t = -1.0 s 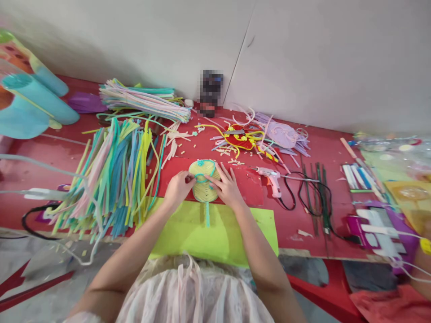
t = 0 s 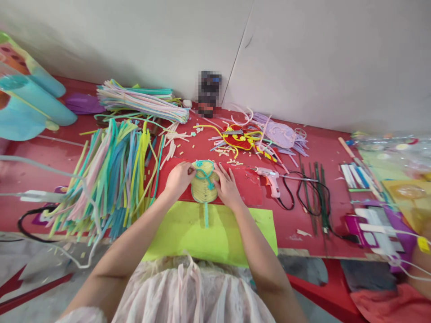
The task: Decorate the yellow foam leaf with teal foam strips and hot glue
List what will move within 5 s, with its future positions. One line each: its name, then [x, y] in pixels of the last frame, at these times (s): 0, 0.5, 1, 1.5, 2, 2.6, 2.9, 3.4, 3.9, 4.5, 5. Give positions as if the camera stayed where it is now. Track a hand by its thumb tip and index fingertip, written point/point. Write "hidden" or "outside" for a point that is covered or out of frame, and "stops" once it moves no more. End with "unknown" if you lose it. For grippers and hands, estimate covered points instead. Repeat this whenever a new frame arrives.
left hand: [194, 172]/[194, 173] [194, 172]/[192, 171] [194, 173]/[193, 171] [194, 172]/[194, 172] [195, 171]/[195, 173] [192, 175]/[193, 177] [192, 176]/[190, 169] [194, 174]/[191, 169] [182, 174]/[186, 168] [195, 196]/[199, 181] [196, 198]/[201, 182]
right hand: [216, 181]/[212, 170] [230, 176]/[225, 167] [228, 179]/[219, 173] [224, 181]/[216, 172] [214, 182]/[212, 170] [214, 182]/[209, 172] [214, 182]/[209, 172] [212, 189]/[208, 177] [210, 191]/[206, 179] [225, 190]/[220, 178] [230, 195]/[225, 184]

